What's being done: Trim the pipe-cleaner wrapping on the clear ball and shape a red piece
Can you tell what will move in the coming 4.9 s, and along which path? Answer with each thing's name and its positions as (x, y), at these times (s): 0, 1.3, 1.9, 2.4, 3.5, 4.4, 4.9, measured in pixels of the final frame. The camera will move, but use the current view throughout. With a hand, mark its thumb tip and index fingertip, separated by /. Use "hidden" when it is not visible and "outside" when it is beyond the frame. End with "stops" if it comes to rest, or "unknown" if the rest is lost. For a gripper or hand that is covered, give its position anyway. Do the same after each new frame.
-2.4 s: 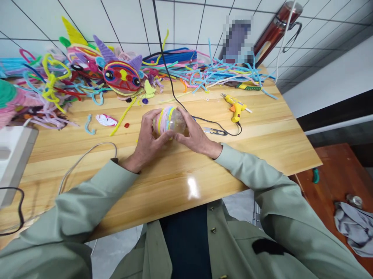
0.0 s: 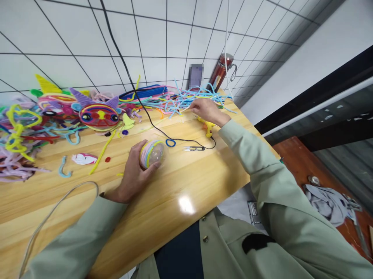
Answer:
left hand: (159, 161)/(146, 141) (147, 153)/(148, 138) (155, 151)/(144, 135) (154, 157)/(147, 137) (153, 161)/(143, 138) (167, 163)/(148, 139) (129, 150)/(133, 137)
right hand: (194, 109)/(190, 110) (152, 162)/(149, 135) (179, 165)/(177, 167) (176, 167)/(174, 164) (157, 168)/(160, 133) (153, 145)/(153, 148) (155, 136)/(155, 140)

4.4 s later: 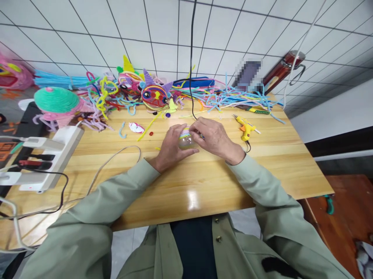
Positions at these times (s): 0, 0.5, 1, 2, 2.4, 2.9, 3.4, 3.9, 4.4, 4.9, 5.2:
clear ball wrapped with pipe cleaners: (186, 139) (188, 134) (186, 135) (189, 135) stops
green pipe cleaner: hidden hidden hidden hidden hidden hidden (202, 87) (208, 90) (205, 99) (238, 94) (233, 101)
left hand: (199, 152)/(188, 125) (173, 130)/(176, 120) (194, 144)/(182, 122) (197, 150)/(184, 122) (194, 145)/(184, 122) (191, 140)/(182, 121) stops
right hand: (192, 131)/(190, 134) (196, 123)/(194, 128) (192, 125)/(191, 130) (204, 108)/(205, 111) (205, 85)/(203, 86) (192, 88)/(196, 91) (216, 87)/(212, 89) (229, 90)/(224, 90) (234, 92)/(230, 92) (282, 91)/(279, 96) (275, 110)/(276, 113)

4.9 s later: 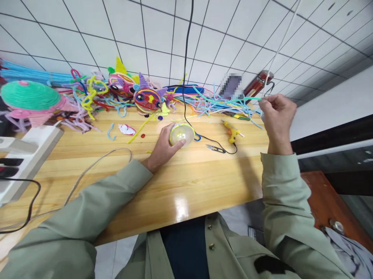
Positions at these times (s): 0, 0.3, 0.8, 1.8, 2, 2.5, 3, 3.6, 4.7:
green pipe cleaner: (224, 101) (221, 106) (212, 118) (201, 91) (195, 94) (200, 51) (175, 86) hidden hidden
bundle of dark blue pipe cleaners: (186, 89) (186, 89) (186, 89) (186, 89) (186, 89) (186, 89) (186, 89) (175, 84) (175, 98)
right hand: (259, 100)/(258, 104) (255, 115)/(255, 118) (240, 123)/(239, 126) (221, 88)/(221, 88) (210, 82)/(210, 82) (233, 59)/(235, 61) (189, 85)/(190, 86) (190, 87)/(186, 84) (182, 99)/(180, 96)

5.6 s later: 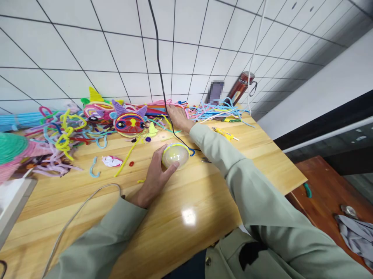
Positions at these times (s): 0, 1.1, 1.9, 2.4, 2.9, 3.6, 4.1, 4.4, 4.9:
clear ball wrapped with pipe cleaners: (175, 156) (173, 156) (175, 156) (177, 156) (177, 155) (178, 155) (175, 155) (170, 148) (170, 148)
right hand: (171, 113)/(166, 109) (170, 109)/(167, 110) (178, 104)/(174, 105) (171, 103)/(172, 105) (174, 105)/(171, 105) (171, 103)/(168, 101) (172, 102)/(170, 103) (169, 105)/(167, 105) (175, 108)/(173, 108)

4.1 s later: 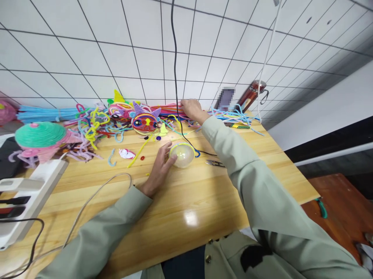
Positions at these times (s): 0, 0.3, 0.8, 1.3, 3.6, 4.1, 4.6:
clear ball wrapped with pipe cleaners: (182, 154) (178, 147) stops
red pipe cleaner: hidden hidden hidden (178, 108) (198, 136) (197, 136) (198, 150)
left hand: (175, 153)/(172, 142) (168, 131)/(170, 125) (177, 122)/(179, 113) (178, 123)/(177, 115) (178, 125)/(176, 122) (165, 132)/(170, 129) (183, 139)/(179, 144)
right hand: (183, 105)/(181, 106) (181, 108)/(179, 108) (186, 111)/(184, 111) (191, 107)/(190, 108) (231, 150)/(230, 153) (225, 150)/(224, 153) (229, 156)/(228, 157)

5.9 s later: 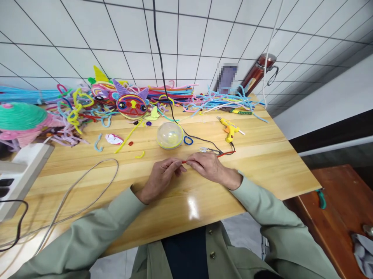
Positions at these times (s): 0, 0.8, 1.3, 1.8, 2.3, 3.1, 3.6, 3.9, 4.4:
clear ball wrapped with pipe cleaners: (170, 136) (174, 138) (173, 143) (173, 142) (174, 145) (173, 143) (174, 143) (173, 142) (171, 140)
red pipe cleaner: (205, 157) (211, 147) (207, 149) (204, 148) (204, 143) (207, 143) (207, 144) stops
left hand: (182, 160)/(185, 168) (174, 139)/(164, 125) (180, 152)/(165, 130) (178, 151)/(165, 130) (180, 153)/(170, 133) (177, 148)/(169, 131) (180, 151)/(168, 130) (178, 149)/(168, 130) (181, 156)/(175, 142)
right hand: (188, 162)/(185, 165) (196, 138)/(196, 142) (188, 139)/(190, 143) (191, 144)/(187, 147) (191, 139)/(186, 141) (189, 140)/(185, 142) (191, 141)/(186, 142) (188, 144)/(184, 144) (189, 146)/(184, 146)

